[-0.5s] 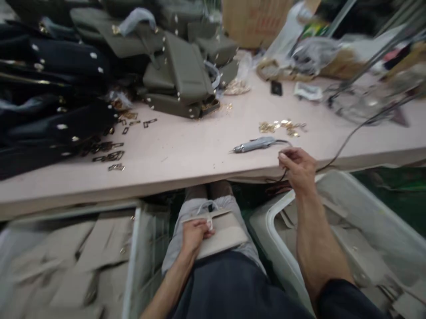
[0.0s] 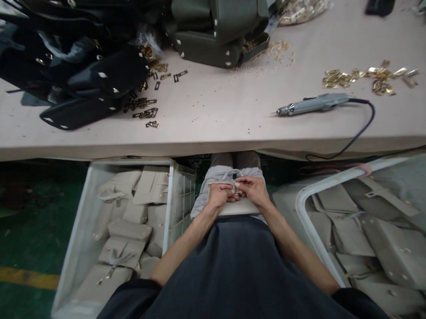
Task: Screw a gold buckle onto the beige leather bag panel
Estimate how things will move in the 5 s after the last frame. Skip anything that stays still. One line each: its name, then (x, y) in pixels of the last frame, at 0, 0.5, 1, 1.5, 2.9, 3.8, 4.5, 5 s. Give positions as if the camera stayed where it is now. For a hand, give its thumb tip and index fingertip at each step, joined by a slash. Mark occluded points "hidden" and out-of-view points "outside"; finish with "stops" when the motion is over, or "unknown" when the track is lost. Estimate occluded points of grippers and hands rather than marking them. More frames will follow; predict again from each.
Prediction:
gold buckle: (236, 185) (235, 190) (235, 193) (236, 195) (235, 195) (240, 183) (237, 183) (232, 182)
left hand: (236, 192)/(235, 191) (238, 193)/(236, 191) (238, 191)/(235, 193) (237, 187)/(235, 191) (238, 191)/(234, 189) (241, 184)/(243, 181) (240, 183)/(239, 183) (236, 182)/(236, 183)
right hand: (235, 185)/(235, 183) (234, 187)/(234, 187) (236, 188)/(235, 186) (236, 189)/(239, 186) (236, 193)/(236, 191) (242, 180)/(241, 184) (236, 175)/(237, 182) (233, 174)/(234, 182)

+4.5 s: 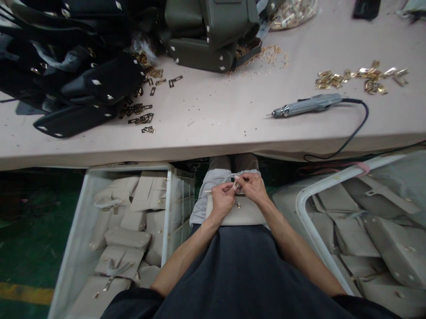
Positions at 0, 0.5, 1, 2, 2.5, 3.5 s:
right hand: (235, 177)/(236, 185) (232, 177)/(233, 185) (232, 177)/(234, 185) (168, 118)/(168, 106) (150, 128)/(148, 109) (157, 112)/(157, 112)

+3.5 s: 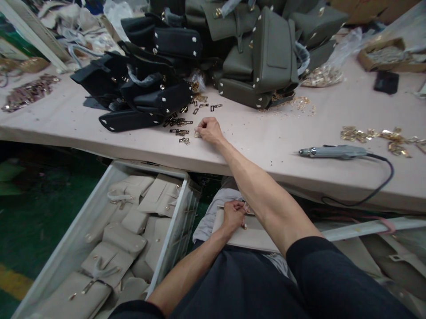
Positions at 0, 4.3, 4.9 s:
metal buckle backing plate: (197, 133) (245, 204) (249, 205)
left hand: (249, 207)/(248, 209) (245, 199)/(247, 202) (249, 206)/(250, 204)
right hand: (199, 129)/(198, 129) (244, 198)/(244, 196) (252, 204)/(250, 201)

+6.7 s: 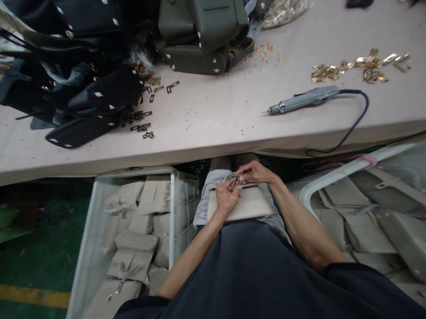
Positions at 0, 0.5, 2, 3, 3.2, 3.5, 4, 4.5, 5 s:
beige leather bag: (244, 203) (244, 202) (243, 207) (237, 197) (237, 195) (235, 193) (235, 192) (234, 193) (237, 195)
left hand: (240, 184)/(238, 178) (237, 185)/(240, 179) (239, 181)/(239, 184) (233, 179)/(234, 182) stops
right hand: (241, 180)/(235, 177) (241, 180)/(236, 177) (237, 180)/(234, 179) (243, 141)/(241, 139) (285, 95)/(291, 94) (261, 70)/(268, 56) (236, 93)/(237, 78) (234, 79)/(237, 62) (211, 119)/(215, 99)

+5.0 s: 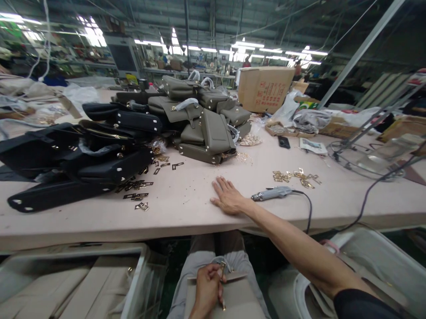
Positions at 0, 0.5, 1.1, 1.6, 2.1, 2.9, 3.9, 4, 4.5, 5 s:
beige leather bag: (230, 298) (232, 307) (232, 311) (232, 311) (231, 309) (230, 306) stops
grey electric screwdriver: (272, 193) (272, 193) (273, 193) (273, 190) (271, 182) (269, 181) (270, 183) (269, 183) (269, 184) (276, 189)
right hand: (210, 200)/(213, 183) (225, 202)/(225, 186) (264, 189)/(289, 187) (272, 181)/(270, 179) (269, 173)/(272, 176) (268, 173)/(270, 176) (268, 174)/(271, 177) (268, 174)/(271, 177) (268, 174)/(271, 178) (275, 177)/(278, 181)

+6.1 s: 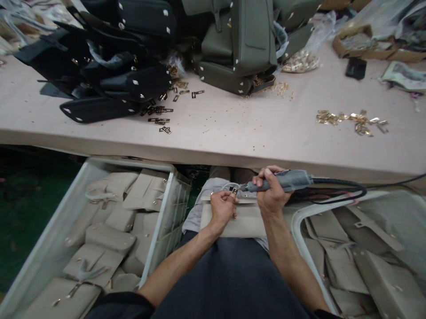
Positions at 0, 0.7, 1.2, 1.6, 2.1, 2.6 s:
beige leather bag: (238, 218) (238, 219) (239, 217) (234, 213) (233, 212) (233, 208)
gold buckle: (234, 192) (235, 194) (238, 194) (231, 191) (230, 185) (230, 183)
metal buckle backing plate: (234, 191) (235, 193) (238, 194) (231, 190) (230, 184) (230, 182)
grey electric screwdriver: (277, 183) (266, 180) (260, 179) (306, 147) (305, 114) (300, 113)
left hand: (236, 194)/(235, 196) (238, 195)/(238, 198) (240, 196)/(239, 199) (234, 192)/(235, 190) (228, 191)/(232, 187) (234, 186)/(234, 189)

